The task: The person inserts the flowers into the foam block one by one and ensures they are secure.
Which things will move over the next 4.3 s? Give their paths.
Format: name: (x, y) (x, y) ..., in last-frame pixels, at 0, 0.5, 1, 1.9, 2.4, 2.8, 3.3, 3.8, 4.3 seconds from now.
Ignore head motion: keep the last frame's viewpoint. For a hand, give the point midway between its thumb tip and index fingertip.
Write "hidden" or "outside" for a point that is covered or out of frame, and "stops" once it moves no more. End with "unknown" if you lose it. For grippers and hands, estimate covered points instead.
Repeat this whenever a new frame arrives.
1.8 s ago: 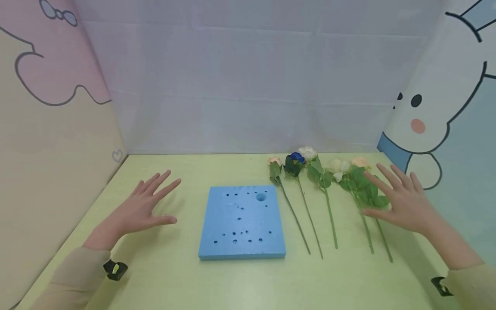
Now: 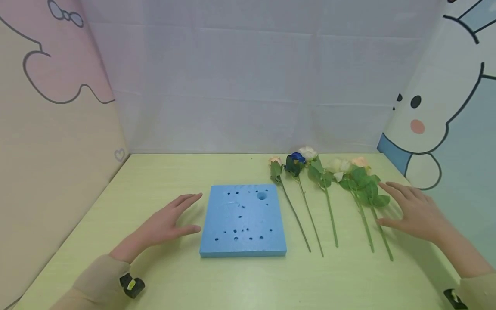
large peach rose with leafy stem: (371, 195) (371, 195) (371, 195) (371, 194) (373, 189) (377, 179) (369, 162) (338, 143) (300, 131)
left hand: (200, 211) (205, 215) (208, 217) stops
right hand: (377, 203) (376, 208) (374, 212) (374, 212) (379, 206) (380, 198) (370, 182) (340, 167) (301, 162)

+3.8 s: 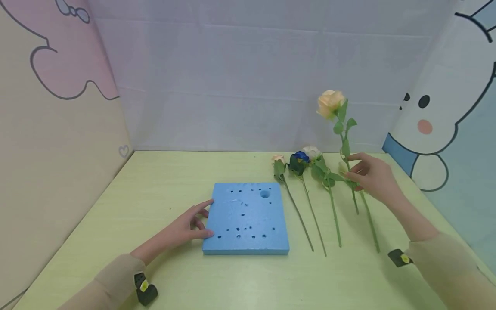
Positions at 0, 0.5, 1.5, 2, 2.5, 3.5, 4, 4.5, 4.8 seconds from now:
large peach rose with leafy stem: (343, 143) (305, 130) (260, 130) (249, 136) (246, 141) (248, 144) (244, 145) stops
right hand: (344, 167) (305, 161) (257, 167) (246, 173) (244, 178) (242, 183) stops

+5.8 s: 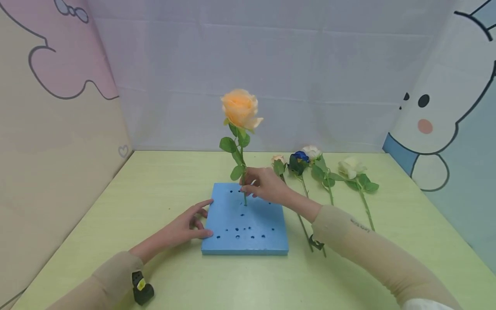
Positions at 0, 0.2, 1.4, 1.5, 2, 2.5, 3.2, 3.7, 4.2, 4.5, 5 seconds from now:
right hand: (239, 189) (239, 189) (242, 187) (245, 186) (259, 181) (276, 178) (322, 172) (344, 180) (355, 193) (359, 198) (359, 201)

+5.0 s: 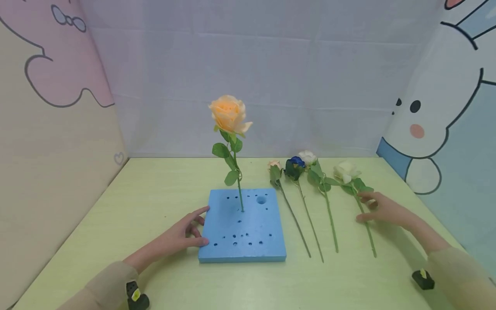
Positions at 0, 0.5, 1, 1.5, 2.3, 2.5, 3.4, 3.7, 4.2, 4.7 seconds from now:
large cream-white rose with leafy stem: (360, 202) (354, 204) (352, 205) (351, 194) (347, 177) (337, 172) (293, 157) (286, 156) (280, 153) (278, 155)
right hand: (356, 206) (353, 208) (355, 209) (355, 200) (345, 183) (337, 180) (291, 176) (283, 174) (273, 171) (270, 175)

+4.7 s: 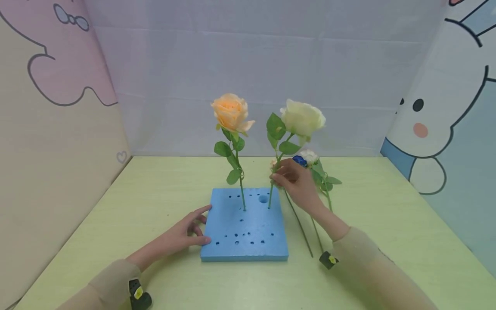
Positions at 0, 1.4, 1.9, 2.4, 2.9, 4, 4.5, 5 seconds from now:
right hand: (272, 174) (266, 185) (266, 185) (265, 186) stops

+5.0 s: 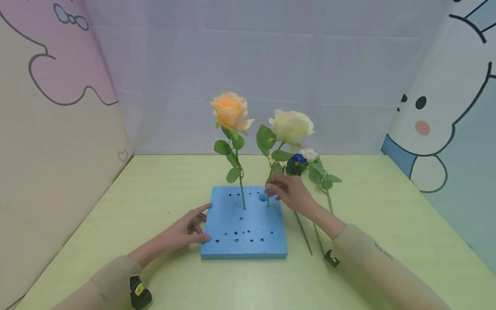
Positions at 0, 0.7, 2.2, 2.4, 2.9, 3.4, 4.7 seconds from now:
right hand: (266, 188) (265, 189) (265, 189) (265, 190) (267, 188) (277, 188) (305, 190)

